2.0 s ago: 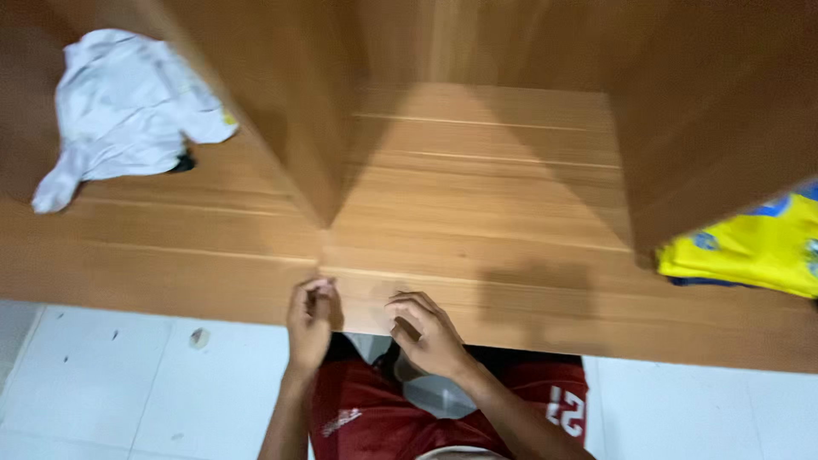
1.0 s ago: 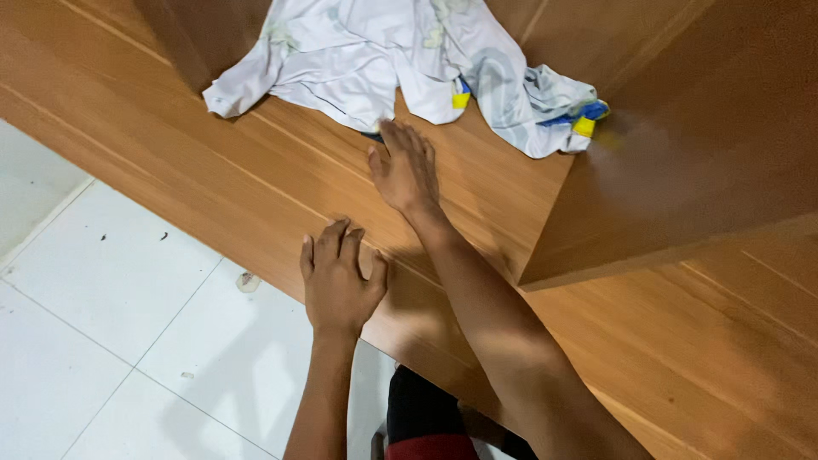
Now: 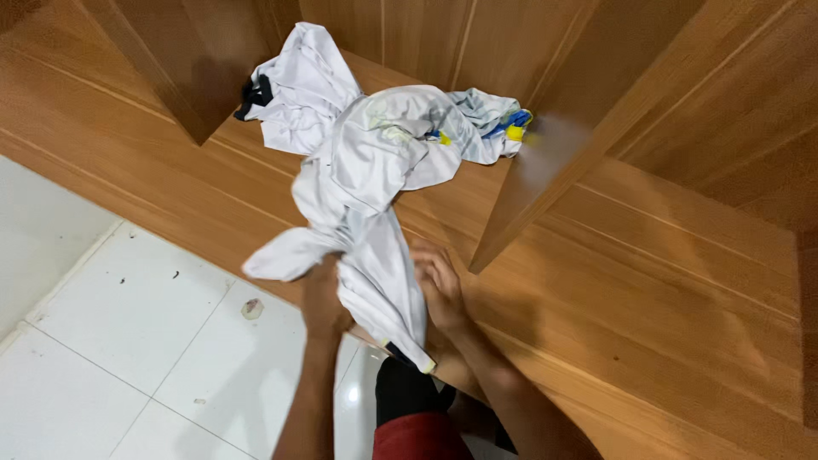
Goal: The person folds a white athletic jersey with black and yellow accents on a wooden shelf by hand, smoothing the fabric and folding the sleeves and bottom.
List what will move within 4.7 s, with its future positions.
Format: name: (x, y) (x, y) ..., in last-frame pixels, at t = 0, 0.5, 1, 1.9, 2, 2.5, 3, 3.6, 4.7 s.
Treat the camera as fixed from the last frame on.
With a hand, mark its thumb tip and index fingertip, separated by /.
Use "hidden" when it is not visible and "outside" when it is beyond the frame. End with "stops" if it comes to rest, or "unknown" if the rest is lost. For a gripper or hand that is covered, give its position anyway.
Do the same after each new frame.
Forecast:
white jersey with black and yellow accents: (364, 217) (373, 237) (393, 254) (808, 406) outside outside outside (768, 436) (743, 430)
left hand: (352, 272)/(347, 252) (395, 298)/(378, 321) (405, 300)/(395, 311) (694, 404)/(721, 357) (731, 425)/(770, 376) (717, 368)/(723, 358) (712, 445)/(731, 436) outside/(680, 424) (694, 444)/(708, 416)
right hand: (418, 270)/(409, 255) (391, 146)/(414, 128) (396, 277)/(391, 271) (802, 404)/outside (691, 434)/(746, 399) outside (705, 433)/(689, 416) (732, 404)/(717, 387) (749, 405)/(736, 400)

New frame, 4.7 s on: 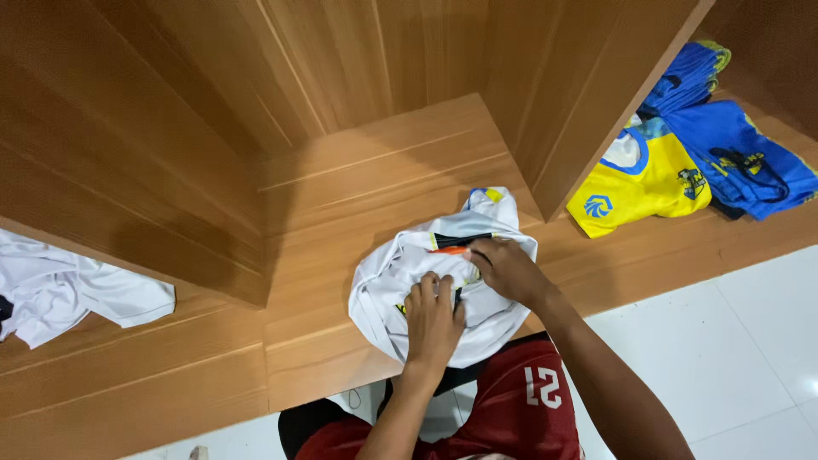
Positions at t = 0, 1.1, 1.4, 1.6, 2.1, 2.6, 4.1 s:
white jersey with black and yellow accents: (441, 284) (437, 299) (435, 296) (437, 302) (431, 307) (443, 305) (454, 302)
left hand: (461, 305)/(451, 281) (388, 293)/(386, 274) (433, 298)/(438, 262) (429, 282)/(429, 276) (323, 256)/(307, 261) (330, 286)/(334, 265) (429, 273)/(436, 262)
right hand: (466, 253)/(465, 253) (513, 321)/(517, 310) (476, 312)/(468, 280) (459, 312)/(462, 309) (487, 297)/(499, 267) (532, 253)/(519, 247) (464, 308)/(470, 293)

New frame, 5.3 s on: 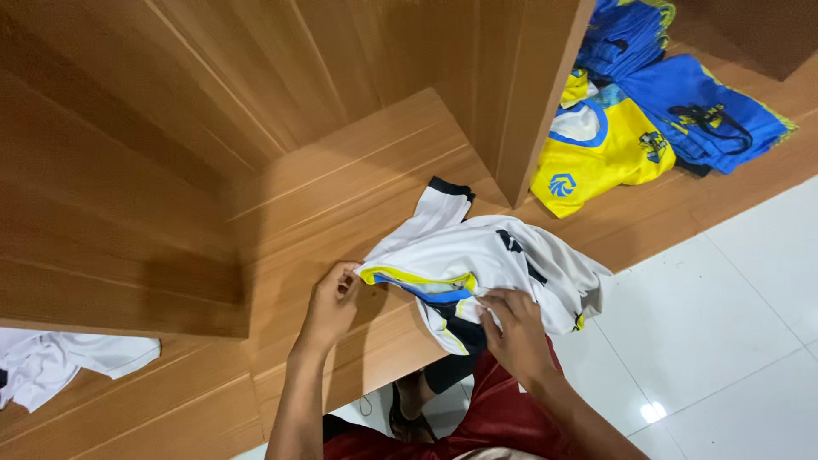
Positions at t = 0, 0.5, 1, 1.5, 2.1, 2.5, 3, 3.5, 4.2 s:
white jersey with black and yellow accents: (486, 271) (464, 268) (491, 258) (461, 267) (372, 314) (400, 317) (385, 319) (373, 307) (357, 311)
left hand: (357, 282)/(363, 270) (275, 253)/(273, 281) (505, 313)/(448, 276) (298, 263)/(296, 250) (249, 299)/(235, 296) (304, 324)/(291, 304) (269, 304)/(272, 292) (215, 287)/(218, 282) (164, 253)/(164, 259)
right hand: (479, 311)/(477, 301) (536, 210)/(533, 204) (514, 155)/(509, 148) (512, 206)/(494, 190) (472, 241)/(475, 234) (470, 264)/(473, 265) (475, 236)/(460, 232) (466, 197)/(467, 159) (458, 181)/(451, 176)

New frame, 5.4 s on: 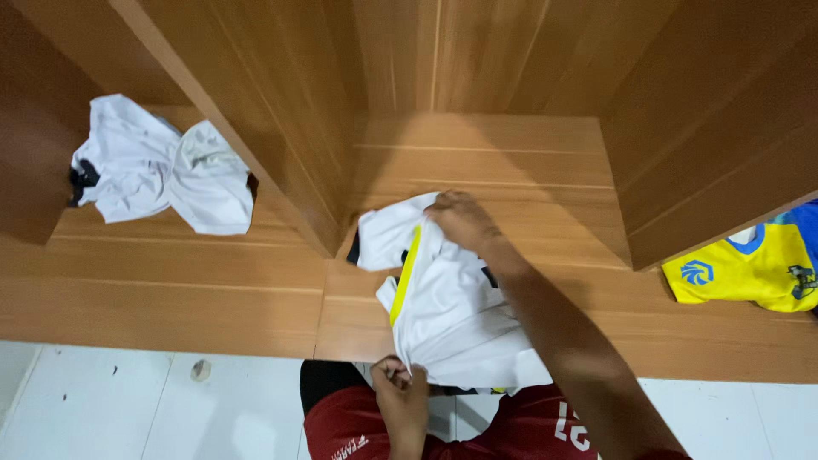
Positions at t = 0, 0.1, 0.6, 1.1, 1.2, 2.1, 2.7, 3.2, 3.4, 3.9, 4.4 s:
white jersey with black and yellow accents: (454, 307) (457, 306) (516, 300) (617, 334) (616, 339) (522, 353) (488, 348) (485, 314) (477, 286) (468, 221) (468, 219)
left hand: (415, 366)/(401, 367) (411, 365)/(400, 356) (408, 285)/(405, 286) (479, 303)/(467, 278) (471, 297)/(463, 281) (335, 217)/(336, 215) (424, 283)/(419, 267) (440, 237)/(418, 212) (437, 202)/(414, 180) (434, 139)/(411, 126) (434, 141)/(414, 123)
right hand: (436, 220)/(430, 219) (453, 209)/(442, 207) (679, 193)/(679, 185) outside outside (730, 262)/(707, 252) (548, 290)/(557, 271) (525, 233)/(547, 216) (518, 196)/(540, 182) (516, 140)/(531, 130) (513, 143)/(530, 126)

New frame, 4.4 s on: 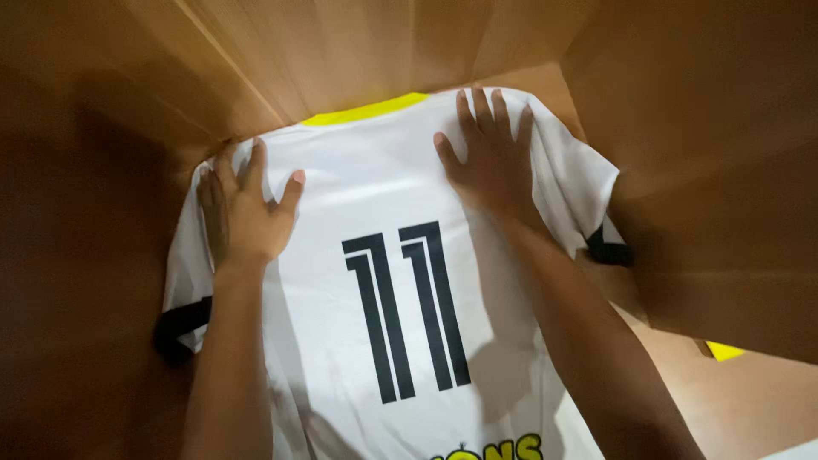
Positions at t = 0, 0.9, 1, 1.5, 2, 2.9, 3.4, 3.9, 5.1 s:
white jersey with black and yellow accents: (396, 294) (413, 316) (415, 320) (426, 374) (415, 374) (409, 358) (413, 379) (413, 371) (429, 404)
left hand: (302, 176)/(258, 144) (287, 165)/(253, 131) (292, 177)/(272, 140) outside outside outside outside outside (625, 279)/(610, 248)
right hand: (438, 139)/(460, 96) (608, 375)/(586, 355) (608, 372)/(591, 341) (726, 449)/(713, 452) outside outside outside outside (629, 400)/(627, 393)

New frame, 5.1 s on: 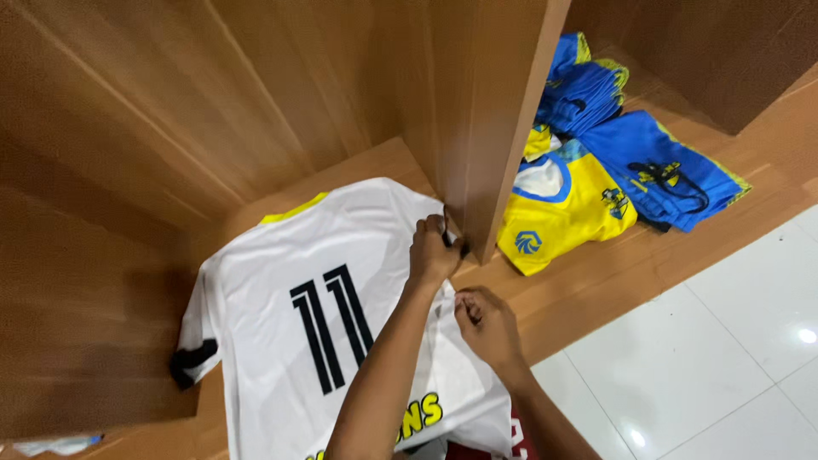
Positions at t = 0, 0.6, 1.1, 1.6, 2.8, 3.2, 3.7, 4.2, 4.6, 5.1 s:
white jersey with black and yellow accents: (339, 339) (336, 330) (334, 330) (329, 346) (333, 335) (332, 334) (331, 354) (337, 361) (330, 354) (325, 352)
left hand: (456, 240)/(443, 226) (398, 196)/(407, 194) (335, 198)/(344, 200) (308, 266)/(305, 278) (344, 214)/(323, 206) (327, 217)/(317, 207) (384, 321)/(381, 316) (405, 280)/(406, 297) (387, 268)/(388, 275) (368, 258)/(369, 273)
right hand: (459, 302)/(457, 298) (455, 296)/(456, 284) (398, 266)/(395, 249) (384, 291)/(380, 281) (376, 290)/(376, 278) (377, 292)/(378, 280) (404, 303)/(408, 286) (416, 303)/(422, 290) (456, 351)/(463, 339) outside

